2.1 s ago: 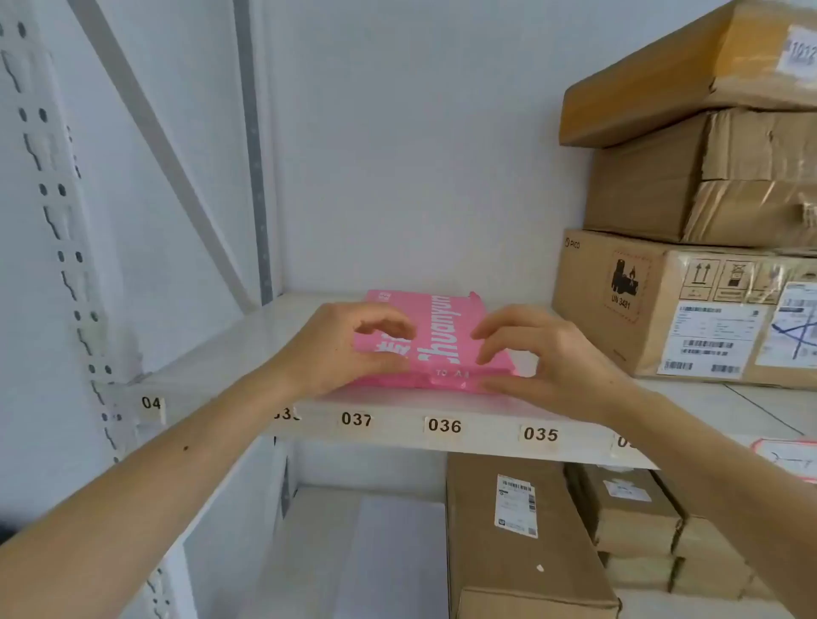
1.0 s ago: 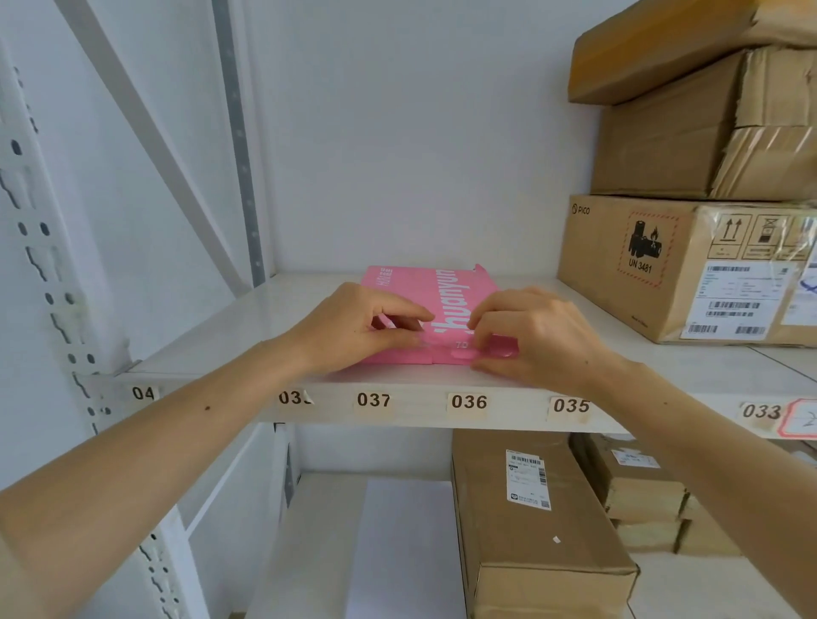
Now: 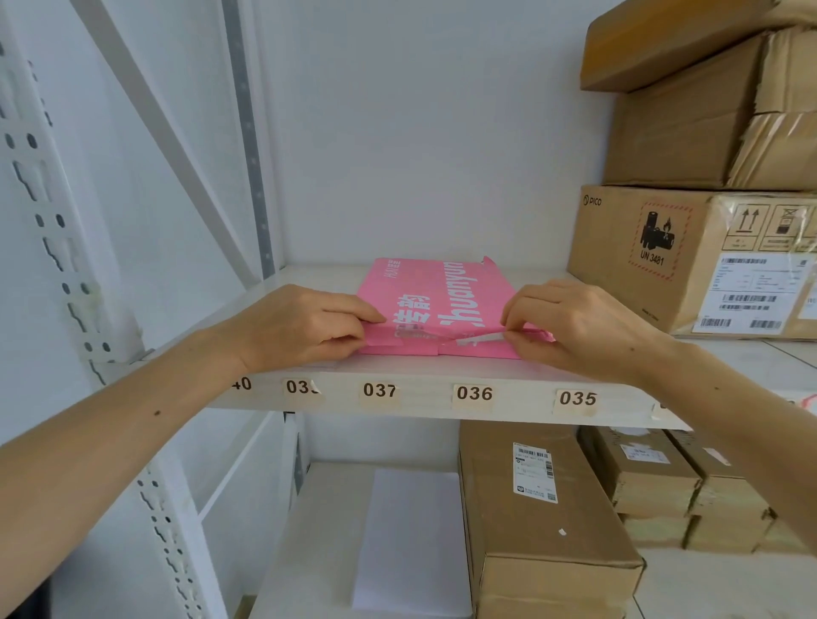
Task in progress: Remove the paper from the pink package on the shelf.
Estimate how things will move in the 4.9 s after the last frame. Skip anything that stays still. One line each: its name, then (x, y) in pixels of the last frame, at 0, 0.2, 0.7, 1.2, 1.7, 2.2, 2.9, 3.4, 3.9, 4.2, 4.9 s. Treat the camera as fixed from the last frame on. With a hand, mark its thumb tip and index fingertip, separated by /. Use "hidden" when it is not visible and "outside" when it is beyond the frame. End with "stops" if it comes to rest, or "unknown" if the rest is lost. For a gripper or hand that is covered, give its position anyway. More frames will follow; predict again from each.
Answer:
left hand: (362, 338)/(353, 344) (360, 334)/(351, 337) (371, 347)/(376, 331) (369, 317)/(373, 317) (396, 315)/(396, 317) (396, 307)/(396, 297) (415, 341)/(421, 316) (416, 350)/(400, 353) (404, 337)/(410, 313) (404, 333)/(411, 295) (401, 324)/(411, 291)
right hand: (511, 328)/(516, 330) (511, 327)/(517, 332) (494, 334)/(500, 333) (493, 319)/(502, 323) (469, 315)/(484, 322) (471, 309)/(485, 315) (477, 331)/(468, 324) (456, 353)/(461, 353) (466, 337)/(471, 336) (470, 337)/(466, 320) (479, 331)/(469, 318)

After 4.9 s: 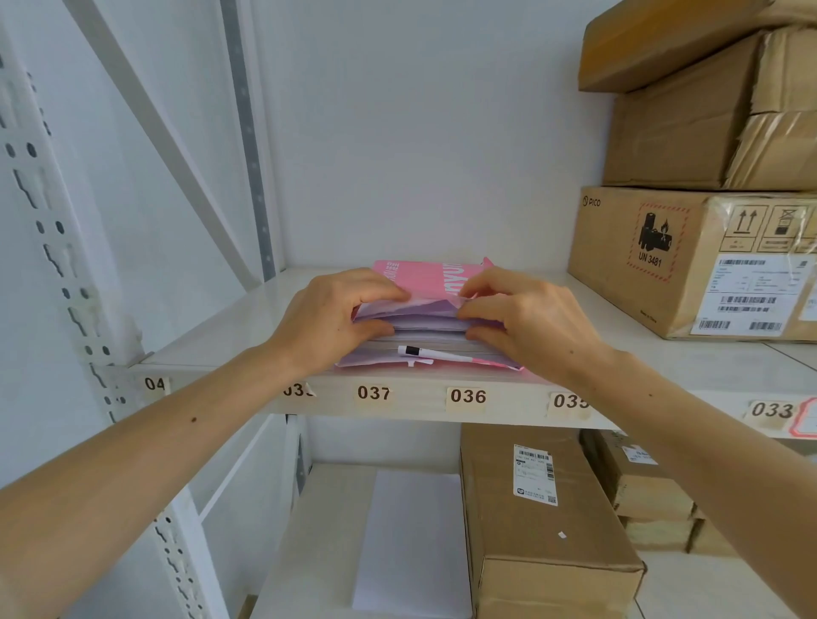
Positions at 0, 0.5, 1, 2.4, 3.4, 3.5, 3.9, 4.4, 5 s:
pink paper package: (431, 306) (433, 306) (433, 306) (435, 288) stops
stack of white paper: (428, 322) (424, 320) (423, 321) (417, 383) (442, 438) (442, 451) (456, 500) outside outside
left hand: (395, 326)/(406, 294) (392, 322)/(401, 305) (387, 319)/(385, 321) (324, 352)/(309, 342) (331, 478)/(349, 473) (325, 486)/(341, 488) (359, 518)/(361, 514) outside outside
right hand: (473, 334)/(463, 321) (480, 321)/(481, 328) (483, 309)/(483, 322) (503, 411)/(503, 406) (523, 442)/(528, 443) (527, 455)/(533, 452) (557, 509)/(555, 506) outside outside

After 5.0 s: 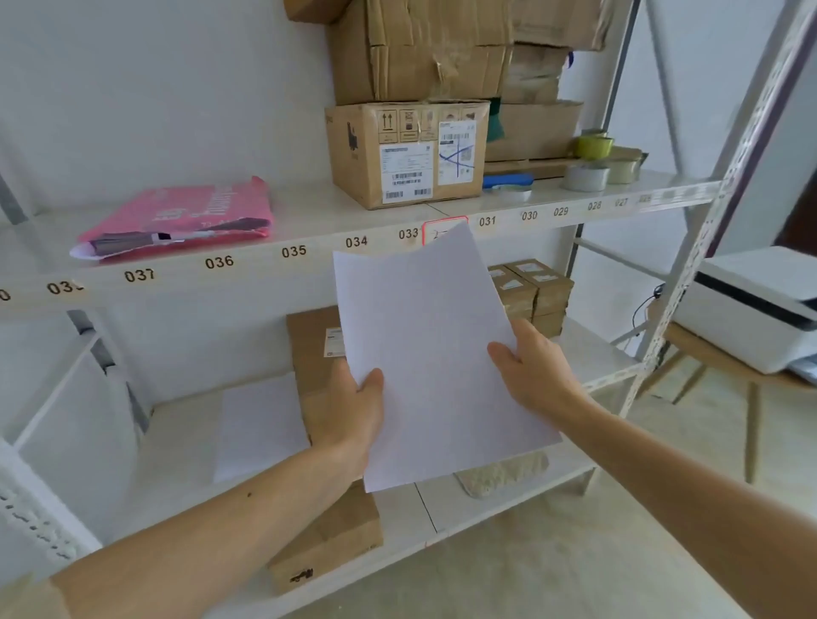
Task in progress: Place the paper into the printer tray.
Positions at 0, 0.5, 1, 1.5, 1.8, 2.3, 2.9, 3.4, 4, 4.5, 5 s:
stack of white paper: (434, 357) (626, 352) (718, 319) (809, 302) outside outside outside outside outside outside outside
left hand: (373, 370)/(372, 359) (567, 354)/(565, 345) (665, 312)/(659, 305) (761, 293)/(743, 291) outside/(815, 288) outside outside outside outside outside outside
right hand: (499, 341)/(503, 345) (697, 342)/(693, 345) (790, 318)/(776, 312) outside outside outside outside outside outside outside outside

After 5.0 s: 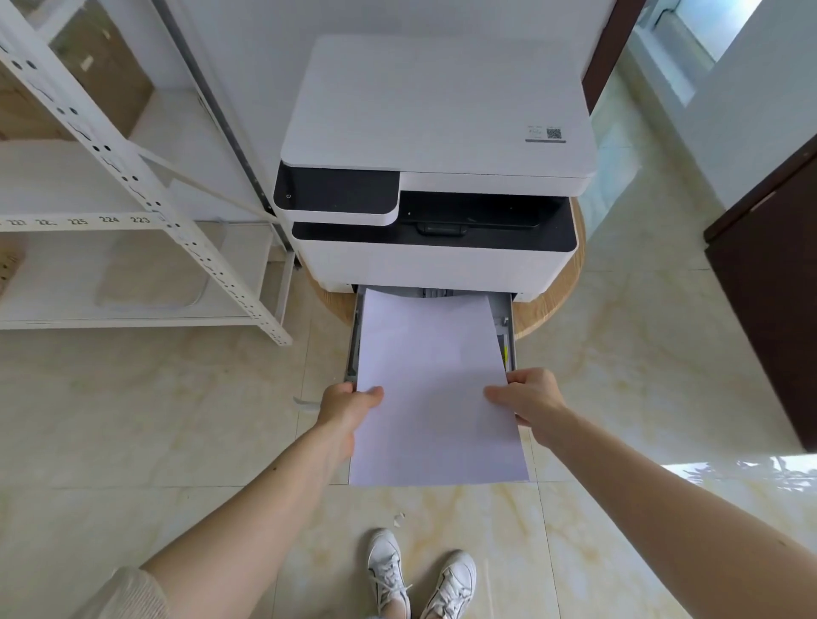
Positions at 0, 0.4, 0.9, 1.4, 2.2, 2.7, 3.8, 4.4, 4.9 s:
stack of white paper: (434, 385) (433, 361) (433, 341) (428, 335) stops
left hand: (384, 394)/(380, 394) (390, 357)/(379, 359) (394, 341)/(389, 342) (391, 373)/(386, 361) (382, 367)/(367, 353) (386, 365)/(379, 357) (432, 411)/(426, 400) (436, 410)/(427, 406) (432, 415)/(427, 399)
right hand: (488, 397)/(487, 393) (484, 371)/(486, 373) (482, 376)/(488, 369) (472, 361)/(496, 347) (455, 395)/(452, 395) (442, 380)/(448, 386) (435, 380)/(439, 381) (435, 388)/(439, 387) (452, 392)/(447, 387)

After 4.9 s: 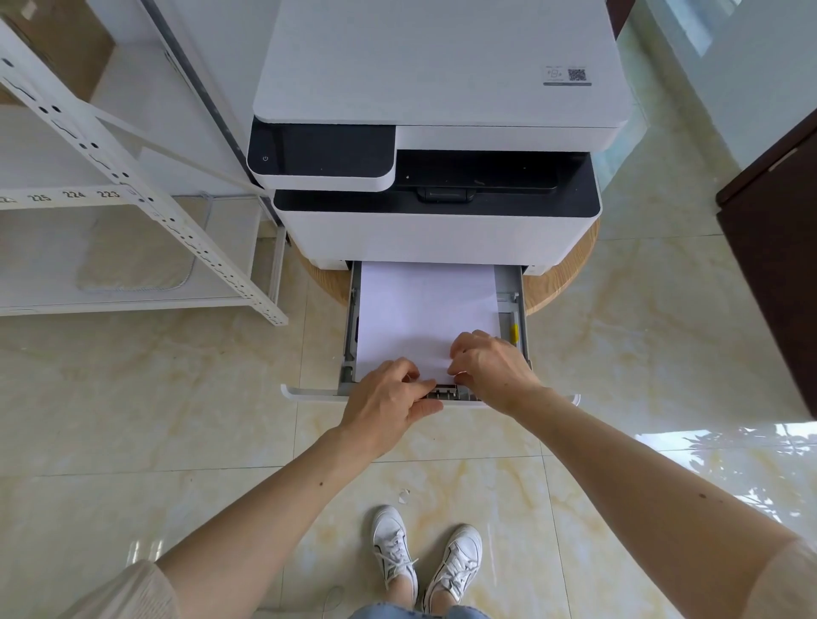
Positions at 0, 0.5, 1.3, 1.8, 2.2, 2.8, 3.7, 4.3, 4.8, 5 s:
left hand: (438, 402)/(432, 384) (440, 392)/(434, 382) (439, 376)/(436, 381) (441, 379)/(440, 378) (442, 379)/(437, 381) (445, 379)/(438, 391) (443, 379)/(437, 376) (440, 380)/(440, 382) (395, 360)/(394, 343) (351, 342)/(348, 322)
right hand: (458, 376)/(453, 370) (460, 357)/(445, 345) (469, 328)/(484, 308) (465, 324)/(487, 314) (475, 321)/(478, 321) (462, 339)/(487, 320) (502, 332)/(513, 309) (524, 332)/(517, 303) (517, 329)/(522, 305) (512, 338)/(519, 328)

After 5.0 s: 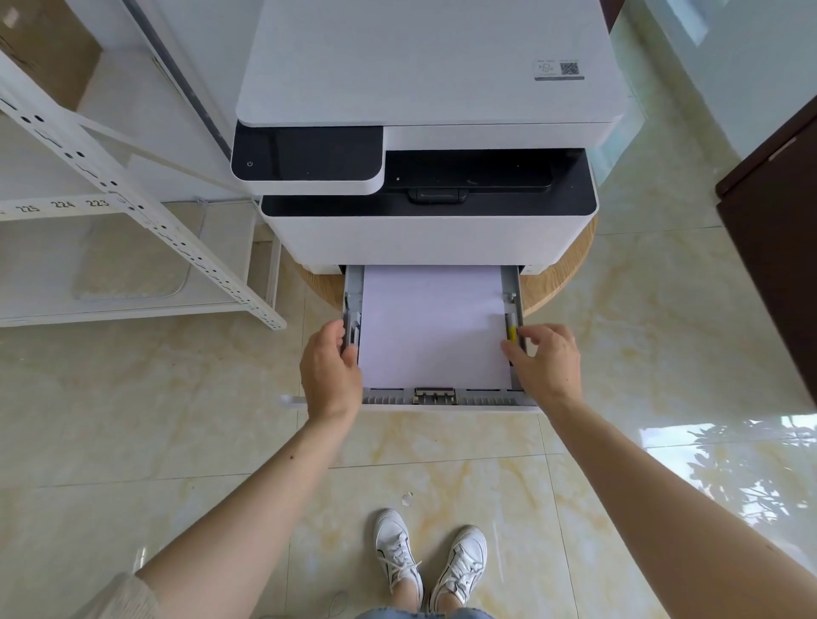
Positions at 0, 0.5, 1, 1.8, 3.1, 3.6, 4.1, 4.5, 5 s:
left hand: (345, 348)/(342, 328) (350, 355)/(355, 353) (360, 348)/(356, 332) (355, 353)/(354, 360) (369, 328)/(338, 323) (385, 330)/(341, 328) (382, 353)/(334, 320) (385, 386)/(350, 348) (376, 408)/(352, 364)
right hand: (510, 340)/(517, 330) (517, 349)/(513, 364) (513, 351)/(516, 371) (513, 350)/(508, 363) (499, 332)/(518, 342) (491, 330)/(519, 341) (484, 348)/(517, 345) (481, 416)/(516, 356) (504, 413)/(515, 380)

